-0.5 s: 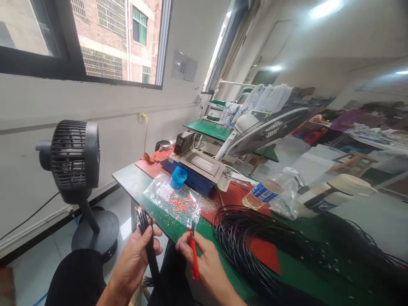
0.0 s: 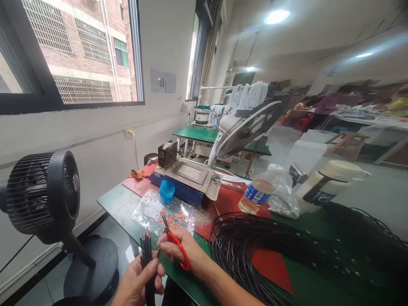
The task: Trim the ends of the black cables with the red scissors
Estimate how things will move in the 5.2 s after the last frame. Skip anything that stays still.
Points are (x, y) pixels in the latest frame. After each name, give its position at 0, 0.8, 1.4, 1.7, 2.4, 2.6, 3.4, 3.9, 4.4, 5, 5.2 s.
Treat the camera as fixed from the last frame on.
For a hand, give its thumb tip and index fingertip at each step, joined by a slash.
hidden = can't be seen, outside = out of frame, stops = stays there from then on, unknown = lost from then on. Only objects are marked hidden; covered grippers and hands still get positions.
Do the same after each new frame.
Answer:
red scissors: (174, 241) (172, 246) (173, 250) (178, 242) (177, 249) (178, 248) (186, 231) (184, 238) stops
small bunch of black cables: (148, 265) (139, 263) (138, 262) (146, 261) (145, 255) (146, 254) (156, 251) stops
left hand: (160, 256)/(160, 256) (154, 246)/(152, 245) (156, 244)/(155, 244) (164, 246)/(166, 263) (158, 231)/(159, 234) (160, 231)/(159, 233) (168, 236)/(170, 234) (172, 243)/(175, 247) (170, 241)/(176, 253) (168, 241)/(171, 240) (169, 242)/(173, 242)
right hand: (160, 243)/(158, 250) (173, 241)/(177, 243) (170, 243)/(175, 252) (169, 248)/(165, 246) (169, 255)/(183, 253) (170, 255)/(186, 253) (177, 226)/(180, 242) (173, 242)/(178, 248) (174, 233)/(174, 251) (175, 235)/(176, 253) (176, 232)/(174, 250)

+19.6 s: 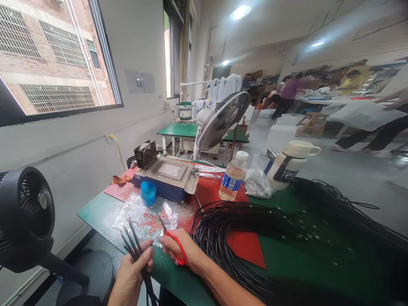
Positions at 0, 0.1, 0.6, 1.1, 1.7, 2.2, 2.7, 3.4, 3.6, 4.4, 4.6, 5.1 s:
red scissors: (171, 239) (171, 240) (162, 247) (159, 254) (160, 255) (158, 254) (158, 254) (164, 252) (167, 248) (165, 251) stops
small bunch of black cables: (139, 258) (141, 261) (135, 265) (130, 269) (128, 272) (125, 272) (127, 272) (129, 273) (133, 274) (139, 276) stops
left hand: (152, 246)/(153, 241) (155, 250)/(155, 246) (148, 251)/(149, 248) (142, 252)/(144, 249) (140, 254)/(143, 251) (135, 251)/(139, 248) (138, 253)/(142, 250) (141, 253)/(146, 251) (144, 256)/(148, 252) (152, 260)/(157, 262) (153, 263)/(158, 267) (154, 263)/(158, 270)
right hand: (158, 238)/(166, 254) (159, 236)/(163, 255) (154, 253)/(165, 249) (157, 256)/(162, 249) (159, 249)/(165, 252) (153, 258)/(161, 250) (158, 249)/(164, 250) (154, 252)/(169, 259) (154, 247)/(162, 258) (154, 253)/(161, 265) (155, 256)/(161, 266) (155, 253)/(163, 269)

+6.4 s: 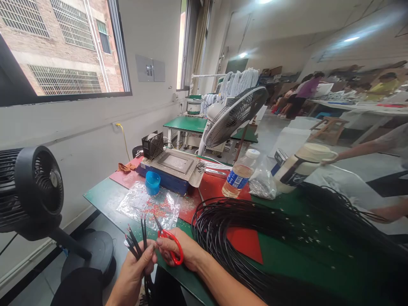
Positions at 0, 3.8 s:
red scissors: (168, 239) (188, 156)
right hand: (158, 239)/(163, 253) (180, 152)/(185, 159)

